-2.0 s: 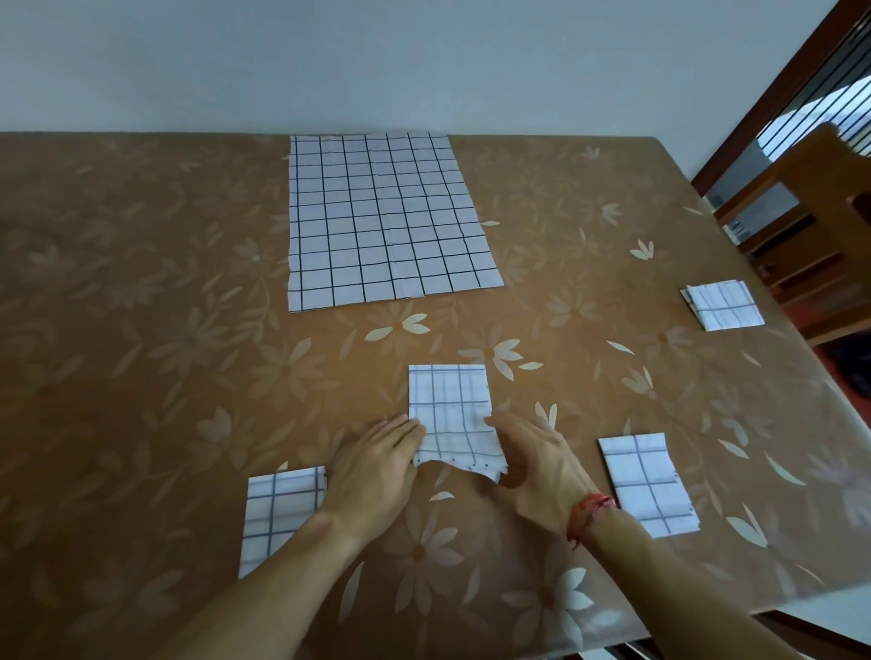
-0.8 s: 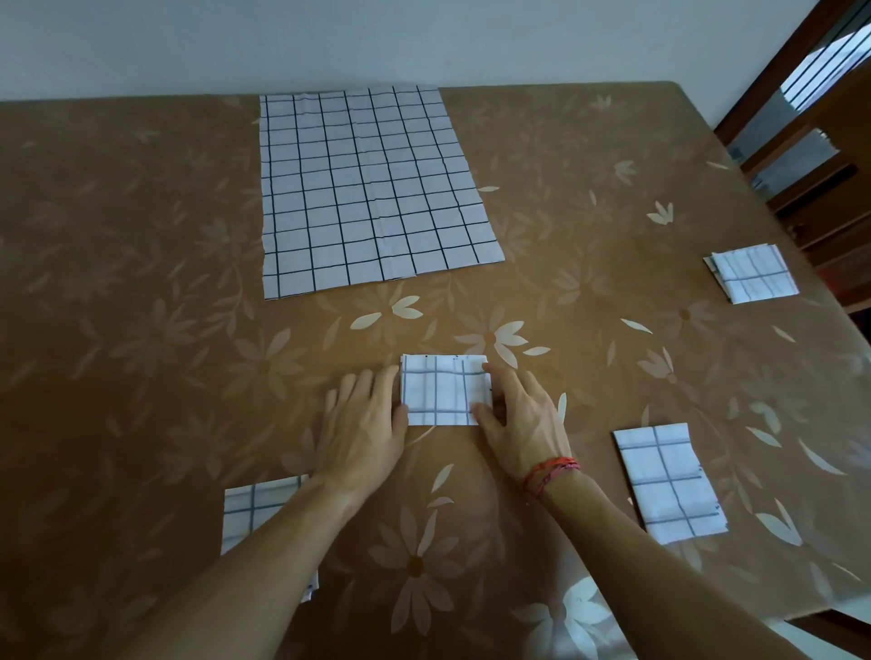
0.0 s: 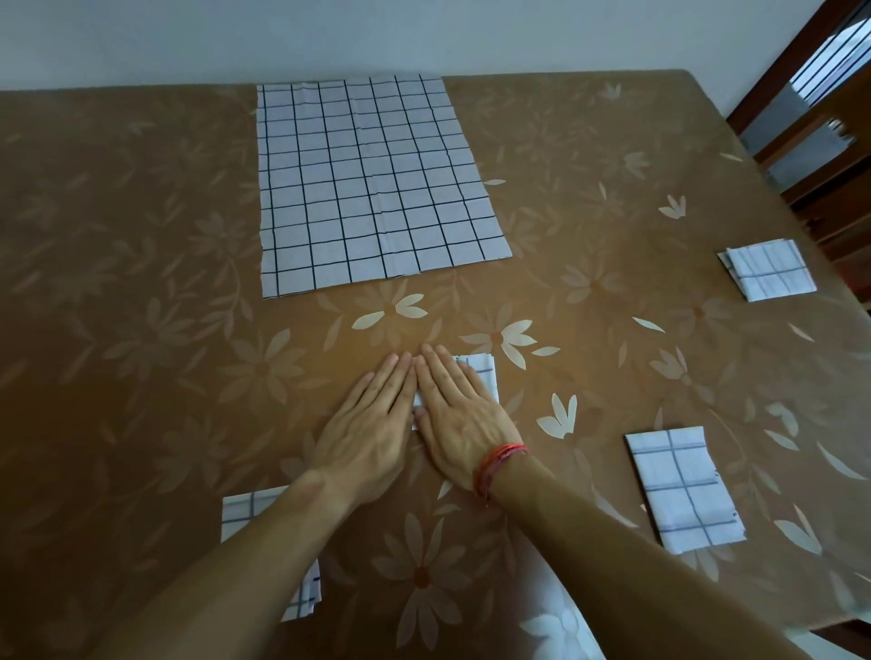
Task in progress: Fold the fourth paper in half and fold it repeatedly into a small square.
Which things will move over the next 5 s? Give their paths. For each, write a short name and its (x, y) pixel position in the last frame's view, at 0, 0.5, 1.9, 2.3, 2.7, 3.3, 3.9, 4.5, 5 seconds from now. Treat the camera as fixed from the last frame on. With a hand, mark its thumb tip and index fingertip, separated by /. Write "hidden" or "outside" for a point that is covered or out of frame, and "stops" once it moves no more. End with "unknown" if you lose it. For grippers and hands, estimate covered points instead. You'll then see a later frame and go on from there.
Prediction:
white grid-patterned paper: (463, 377) (451, 392) (447, 408) (443, 380) (341, 513) hidden hidden outside outside
left hand: (406, 408)/(412, 361) (406, 407)/(411, 357) (414, 392)/(415, 346) (409, 389)/(411, 373) (287, 486)/(294, 460) unknown
right hand: (420, 397)/(424, 360) (487, 400)/(484, 350) (464, 382)/(464, 382) (481, 393)/(484, 392) (413, 492)/(413, 474) unknown

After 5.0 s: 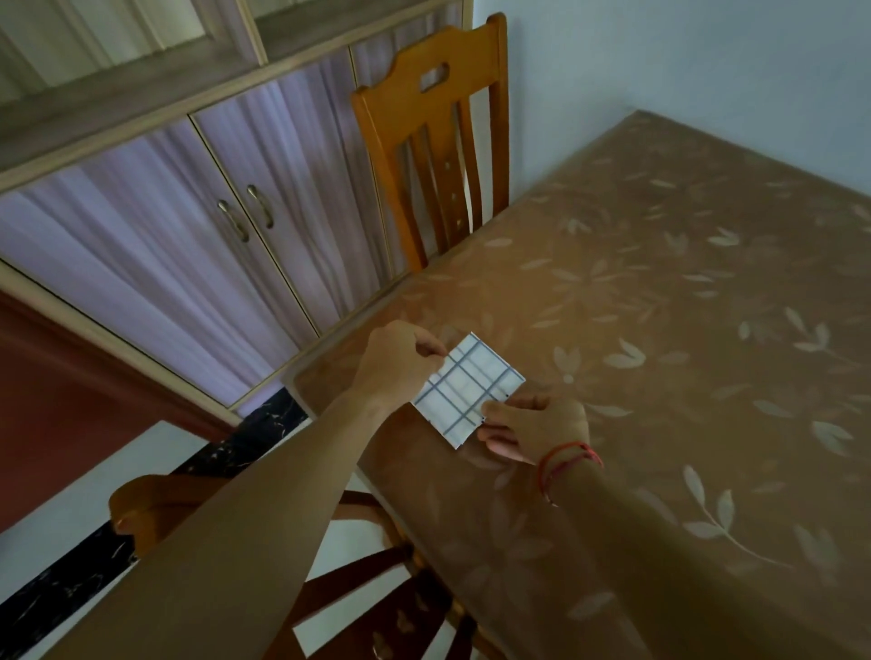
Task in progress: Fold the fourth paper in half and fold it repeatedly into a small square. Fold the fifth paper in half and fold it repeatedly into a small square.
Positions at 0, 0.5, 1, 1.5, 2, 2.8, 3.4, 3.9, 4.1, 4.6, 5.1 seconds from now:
white grid-patterned paper: (467, 388) (460, 398) (449, 407) (443, 394) (450, 396) (455, 396) (454, 395) (458, 382) stops
left hand: (441, 357)/(447, 353) (432, 354)/(444, 343) (451, 395)/(467, 351) unknown
right hand: (477, 408)/(489, 411) (492, 395)/(498, 415) (437, 410)/(468, 348) (439, 418)/(475, 357) (466, 395)/(487, 360) (527, 375)/(505, 383) (522, 385)/(499, 391) (642, 428)/(637, 406) (783, 488)/(786, 436) outside unknown

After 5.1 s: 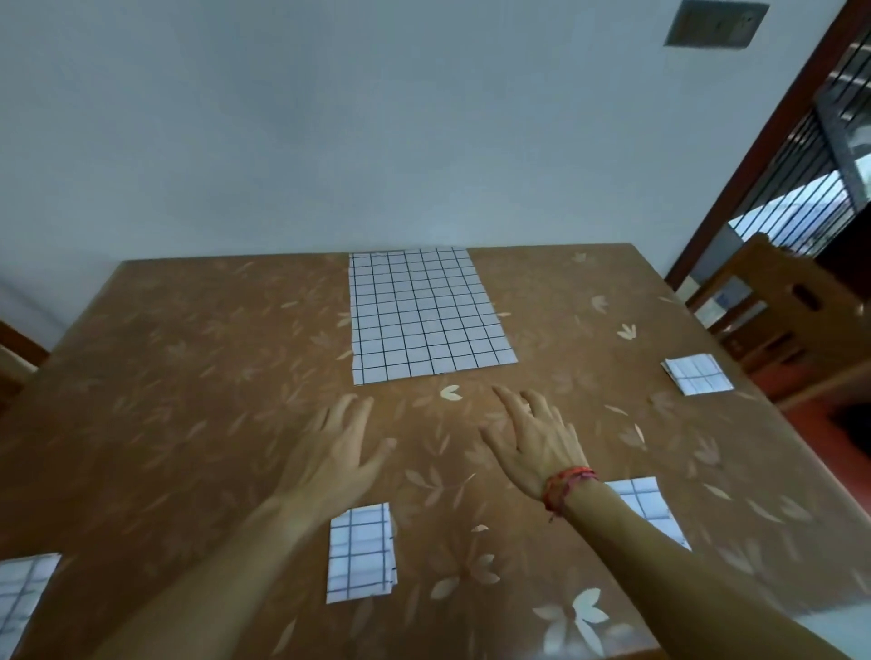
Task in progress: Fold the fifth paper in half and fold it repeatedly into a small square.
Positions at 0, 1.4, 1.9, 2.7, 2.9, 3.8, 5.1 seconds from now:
white grid-patterned paper: (423, 312) (425, 316) (441, 337) (488, 420) (491, 438) (485, 419) (477, 418)
left hand: (395, 434)/(370, 395) (404, 383)/(390, 367) (386, 386)/(395, 371) (422, 475)/(428, 480) (418, 500)/(423, 503) (410, 380)/(410, 386) (483, 505)/(475, 481)
right hand: (484, 420)/(495, 381) (480, 375)/(488, 368) (545, 393)/(534, 380) (618, 507)/(618, 504) (619, 500)/(618, 499) (566, 385)/(565, 378) (492, 474)/(495, 443)

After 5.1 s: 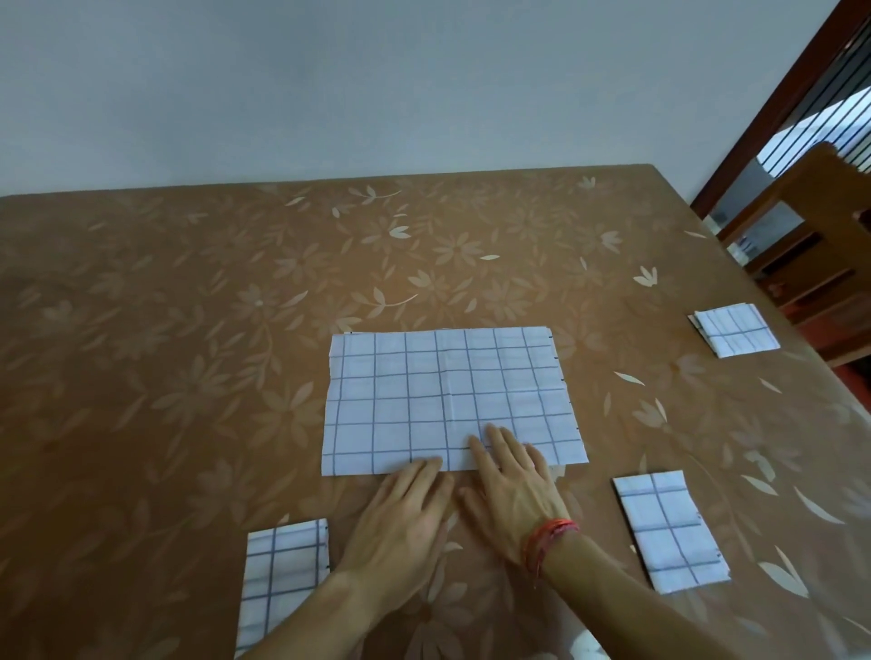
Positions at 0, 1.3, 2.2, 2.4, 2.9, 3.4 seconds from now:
white grid-patterned paper: (448, 399) (449, 401) (450, 400) (450, 400) (449, 398) (467, 390)
left hand: (452, 524)/(443, 484) (376, 500)/(353, 455) (417, 485)/(403, 431) (430, 491)/(423, 433) (428, 490)/(424, 434) (432, 478)/(421, 419)
right hand: (464, 482)/(472, 432) (495, 506)/(520, 451) (539, 410)/(561, 402) (544, 383)/(560, 392) (535, 366)/(551, 380) (563, 367)/(565, 384)

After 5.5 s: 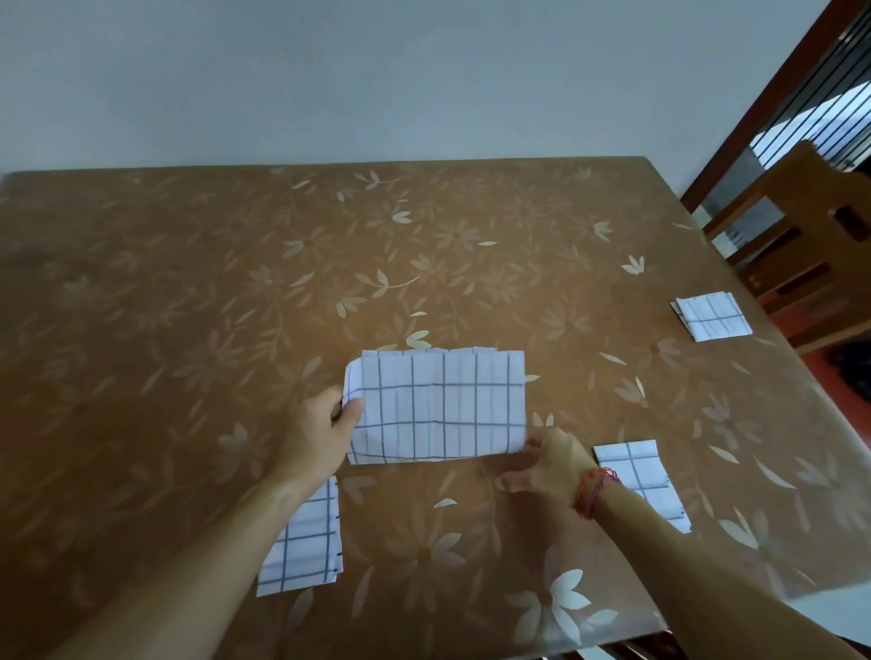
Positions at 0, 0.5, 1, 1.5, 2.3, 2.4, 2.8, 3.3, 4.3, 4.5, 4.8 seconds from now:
left hand: (357, 398)/(343, 427) (367, 421)/(354, 379) (375, 431)/(373, 391) (380, 482)/(373, 471) (371, 489)/(381, 437) (374, 478)/(379, 435) (378, 477)/(381, 437) (381, 476)/(382, 437) (380, 473)/(386, 435) (379, 474)/(385, 435) (386, 470)/(385, 429)
right hand: (509, 489)/(511, 478) (483, 418)/(500, 430) (487, 426)/(510, 409) (419, 472)/(435, 420) (375, 492)/(385, 441) (381, 496)/(394, 442) (462, 495)/(483, 443) (479, 487)/(499, 441) (482, 377)/(494, 389) (485, 385)/(497, 389) (490, 401)/(497, 391)

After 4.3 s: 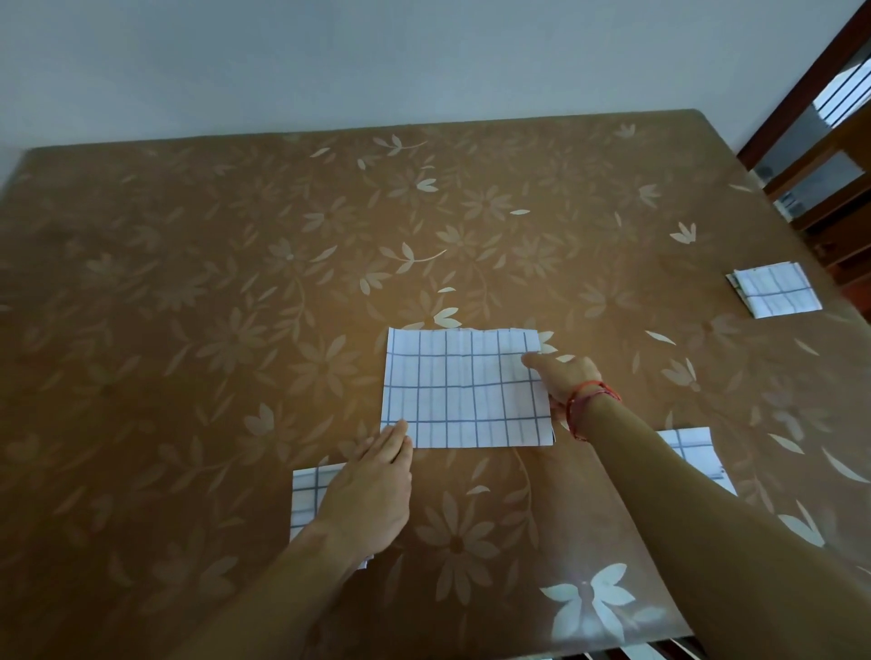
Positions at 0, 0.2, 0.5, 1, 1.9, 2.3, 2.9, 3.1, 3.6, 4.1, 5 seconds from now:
white grid-patterned paper: (465, 388) (465, 387) (466, 389) (517, 378) (497, 436) (495, 450) (497, 417) (494, 412) (501, 410) (502, 408) (493, 412)
left hand: (410, 460)/(415, 418) (409, 461)/(414, 419) (416, 457)/(414, 413) (489, 456)/(478, 397) (427, 492)/(474, 437) (431, 499)/(458, 456) (436, 432)/(440, 406) (437, 433)/(434, 397) (440, 421)/(439, 371) (437, 428)/(437, 373) (436, 428)/(437, 372)
right hand: (518, 358)/(530, 371) (521, 367)/(534, 371) (526, 384)/(534, 373) (558, 414)/(563, 420) (594, 511)/(588, 490) (558, 499)/(549, 482) (552, 436)/(564, 429) (546, 427)/(558, 405) (468, 420)/(473, 374) (442, 427)/(454, 377) (528, 441)/(517, 362)

